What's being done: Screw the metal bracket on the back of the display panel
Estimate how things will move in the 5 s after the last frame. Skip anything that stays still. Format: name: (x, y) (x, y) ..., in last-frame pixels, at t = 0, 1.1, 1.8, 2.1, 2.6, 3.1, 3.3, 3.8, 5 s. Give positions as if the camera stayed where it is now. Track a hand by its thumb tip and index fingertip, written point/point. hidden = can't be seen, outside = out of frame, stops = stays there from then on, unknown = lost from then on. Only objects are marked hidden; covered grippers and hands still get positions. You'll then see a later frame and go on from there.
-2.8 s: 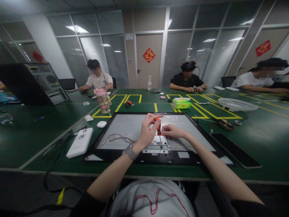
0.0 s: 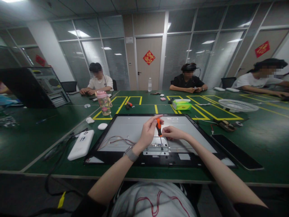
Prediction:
left hand: (157, 120)/(163, 116) (157, 121)/(163, 116) (161, 123)/(164, 117) (161, 123)/(162, 118) (157, 121)/(162, 119) (157, 121)/(162, 115) (162, 124)/(163, 119) (158, 121)/(163, 118) (160, 123)/(162, 118)

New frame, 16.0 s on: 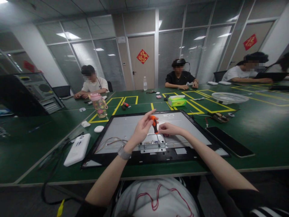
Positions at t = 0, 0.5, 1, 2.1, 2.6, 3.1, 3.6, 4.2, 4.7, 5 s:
orange and black screwdriver: (155, 128) (145, 127) (145, 128) (142, 130) (140, 130) (139, 132) (139, 131) (142, 130) stops
left hand: (154, 121)/(157, 113) (146, 119)/(143, 112) (149, 123)/(147, 116) (144, 119)/(146, 117) (139, 116)/(144, 115) (139, 116)/(144, 116) (138, 117)/(139, 119) (142, 117)/(146, 117) stops

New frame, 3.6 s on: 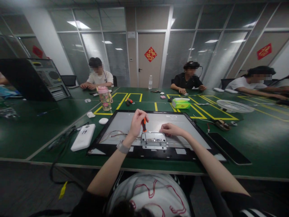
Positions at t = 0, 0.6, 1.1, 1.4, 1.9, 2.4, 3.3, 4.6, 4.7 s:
left hand: (145, 114)/(145, 117) (149, 115)/(152, 115) (150, 117)/(153, 113) (148, 116)/(152, 114) (149, 116)/(151, 113) (150, 117)/(150, 115) (148, 114)/(151, 115) (148, 115)/(150, 114) (146, 114)/(150, 114)

